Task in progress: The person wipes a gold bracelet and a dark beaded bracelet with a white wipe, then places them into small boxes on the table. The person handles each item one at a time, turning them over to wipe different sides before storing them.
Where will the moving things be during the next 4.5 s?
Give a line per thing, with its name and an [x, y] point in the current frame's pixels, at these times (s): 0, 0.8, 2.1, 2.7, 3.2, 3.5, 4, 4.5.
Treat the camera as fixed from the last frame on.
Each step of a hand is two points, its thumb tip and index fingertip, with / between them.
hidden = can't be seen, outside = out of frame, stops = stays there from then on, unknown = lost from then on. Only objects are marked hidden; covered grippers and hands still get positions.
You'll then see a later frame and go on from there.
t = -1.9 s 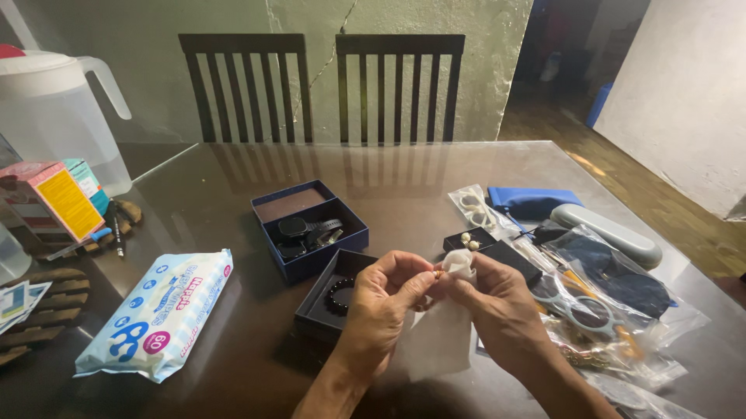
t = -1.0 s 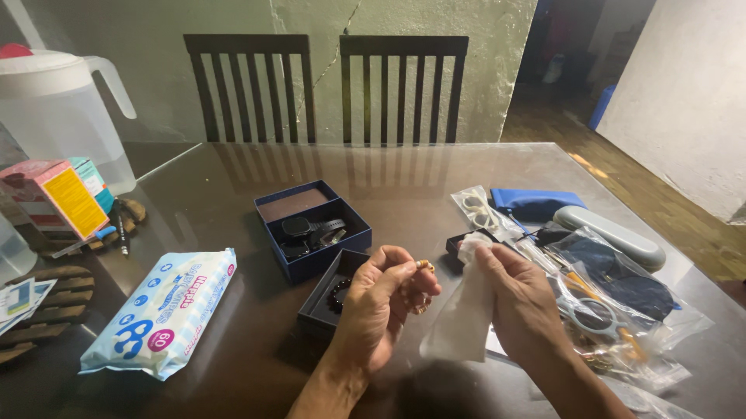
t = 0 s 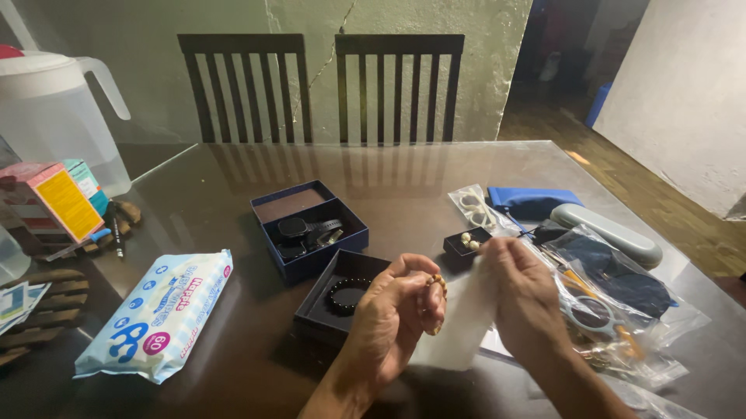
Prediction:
gold and reddish beaded bracelet: [432, 303] [423, 285] [435, 303] [436, 302] [422, 298] [430, 306] [439, 310] [438, 309]
white wipe: [464, 317] [432, 320] [446, 328] [444, 328] [440, 331] [446, 328] stops
left hand: [421, 276]/[432, 271] [415, 273]/[424, 261] [426, 271]/[429, 267] [428, 277]/[439, 271] [429, 271]/[428, 271] [437, 273]/[437, 278] [439, 279]/[439, 282] [438, 286]/[436, 283]
right hand: [496, 242]/[479, 252] [443, 282]/[432, 277] [457, 270]/[445, 270] [448, 273]/[438, 279] [439, 286]/[430, 283] [449, 274]/[437, 286] [454, 271]/[439, 284] [455, 271]/[442, 280]

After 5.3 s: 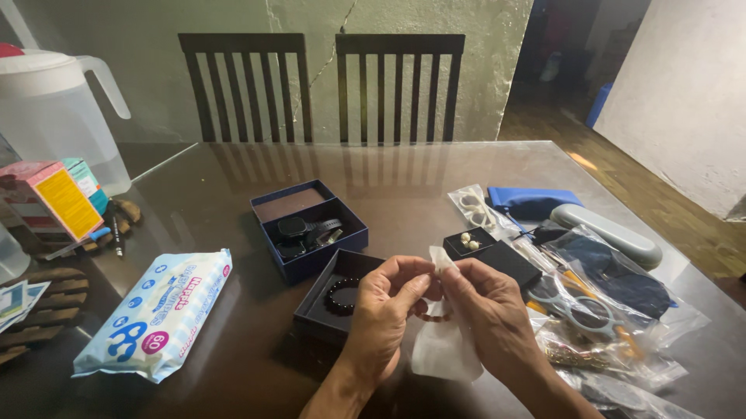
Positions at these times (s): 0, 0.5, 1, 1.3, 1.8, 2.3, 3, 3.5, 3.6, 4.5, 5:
gold and reddish beaded bracelet: [434, 304] [426, 304] [426, 304] [428, 301] [423, 306] [434, 304] [429, 299] [429, 288] [426, 292] [420, 298] [430, 304]
white wipe: [444, 328] [440, 338] [462, 337] [453, 335] [451, 337] [460, 329] [448, 336] [446, 318] [435, 327] [433, 339] [452, 331]
right hand: [451, 273]/[435, 282] [442, 284]/[429, 280] [454, 273]/[436, 286] [446, 278]/[434, 283] [444, 285]/[430, 286] [460, 262]/[442, 274] [445, 278]/[432, 292] [468, 260]/[439, 259] [447, 275]/[427, 265] [442, 280]/[425, 285] [456, 270]/[439, 293]

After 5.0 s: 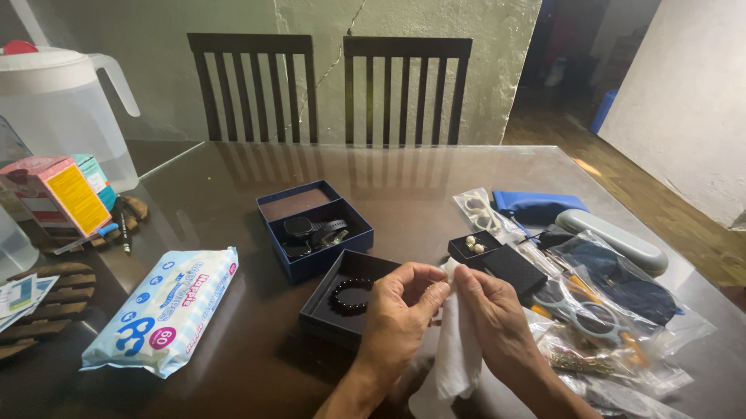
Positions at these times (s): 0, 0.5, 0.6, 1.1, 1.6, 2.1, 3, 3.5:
gold and reddish beaded bracelet: [436, 305] [430, 292] [424, 286] [424, 290] [430, 294] [432, 300] [434, 304] [432, 298]
white wipe: [458, 333] [442, 329] [441, 329] [428, 345] [436, 341] [442, 347] [460, 345] [470, 292]
left hand: [446, 284]/[449, 282] [427, 271]/[433, 272] [422, 269]/[429, 269] [420, 268]/[418, 269] [429, 276]/[428, 268] [434, 277]/[437, 269] [431, 270]/[431, 273] [431, 274]/[426, 270]
right hand: [462, 272]/[445, 295] [462, 271]/[439, 280] [459, 275]/[443, 275] [447, 284]/[438, 288] [450, 279]/[439, 283] [450, 280]/[442, 282] [454, 278]/[440, 292] [514, 249]/[509, 245]

